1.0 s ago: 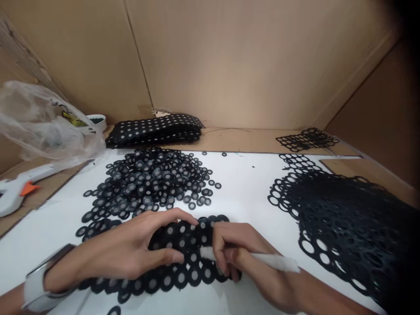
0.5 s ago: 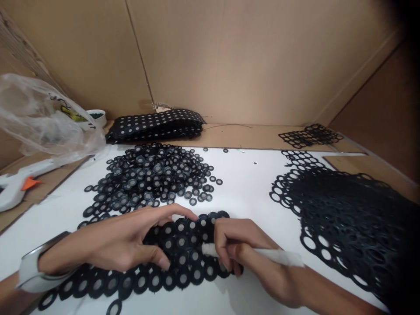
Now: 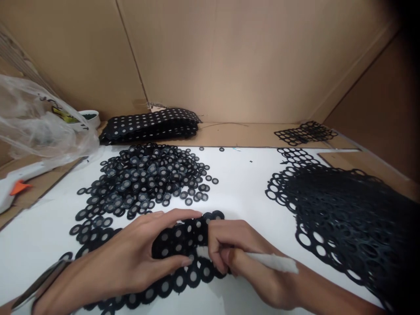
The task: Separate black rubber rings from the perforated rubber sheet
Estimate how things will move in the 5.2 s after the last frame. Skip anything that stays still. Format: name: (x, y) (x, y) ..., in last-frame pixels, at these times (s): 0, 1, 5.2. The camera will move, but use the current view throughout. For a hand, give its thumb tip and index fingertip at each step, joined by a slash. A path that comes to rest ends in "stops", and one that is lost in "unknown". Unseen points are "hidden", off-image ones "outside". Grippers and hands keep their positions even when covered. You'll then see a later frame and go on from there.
white-handled craft knife: (249, 258) (255, 251) (272, 127)
left hand: (186, 258)/(198, 217) (181, 249)/(193, 215) (185, 252)/(196, 223)
right hand: (228, 261)/(229, 272) (230, 254)/(233, 268) (292, 100)/(235, 131)

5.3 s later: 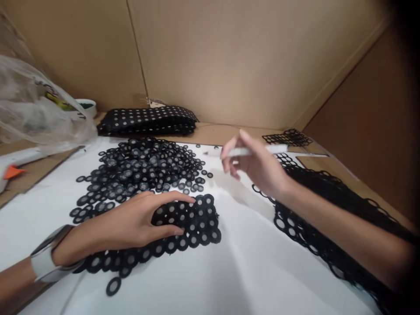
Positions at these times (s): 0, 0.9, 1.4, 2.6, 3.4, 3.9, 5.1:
white-handled craft knife: (246, 151) (246, 218) (235, 240) (245, 219) (249, 217) (250, 207) (232, 235)
black rubber sheet of punched rings: (163, 220) (170, 217) (174, 216) (172, 211) stops
right hand: (234, 123)/(223, 155) (215, 220)/(228, 229) (218, 234)/(216, 236) (223, 214)/(223, 222) (226, 211)/(227, 221) (227, 207)/(232, 215) (218, 228)/(218, 230)

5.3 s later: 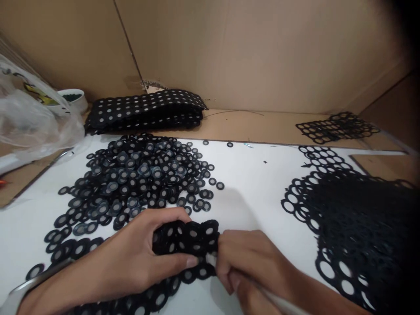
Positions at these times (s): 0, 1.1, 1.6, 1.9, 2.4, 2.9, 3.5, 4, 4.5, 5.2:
white-handled craft knife: (268, 296) hidden hidden hidden (288, 246) (291, 245) (289, 247) (286, 266) (294, 260) (294, 279)
black rubber sheet of punched rings: (167, 247) (188, 247) (188, 248) (180, 252) (170, 247) (168, 244) (167, 244) (166, 249) (166, 251) (167, 255)
left hand: (193, 252)/(188, 227) (205, 271)/(200, 241) (205, 265)/(199, 244) (203, 268)/(199, 245) (190, 255)/(194, 246) (189, 251)/(193, 228) (185, 252)/(190, 235) (188, 259)/(192, 242) unknown

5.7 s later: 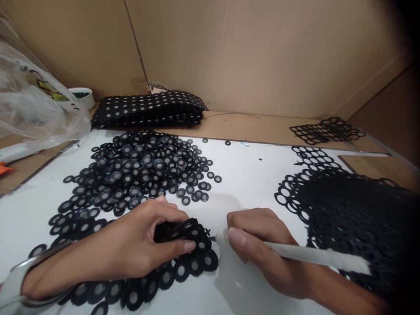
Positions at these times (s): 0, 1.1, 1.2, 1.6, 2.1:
white-handled craft knife: (287, 251) (272, 300) (270, 305) (267, 307) (286, 233)
black rubber sheet of punched rings: (165, 236) (166, 241) (166, 240) (165, 244) (172, 243)
left hand: (191, 241)/(185, 235) (199, 245)/(190, 255) (198, 245)/(193, 255) (199, 248)/(203, 258) (200, 242)/(205, 227)
right hand: (224, 228)/(253, 258) (208, 271)/(243, 289) (204, 277)/(237, 292) (199, 279)/(227, 290) (226, 218)/(263, 259)

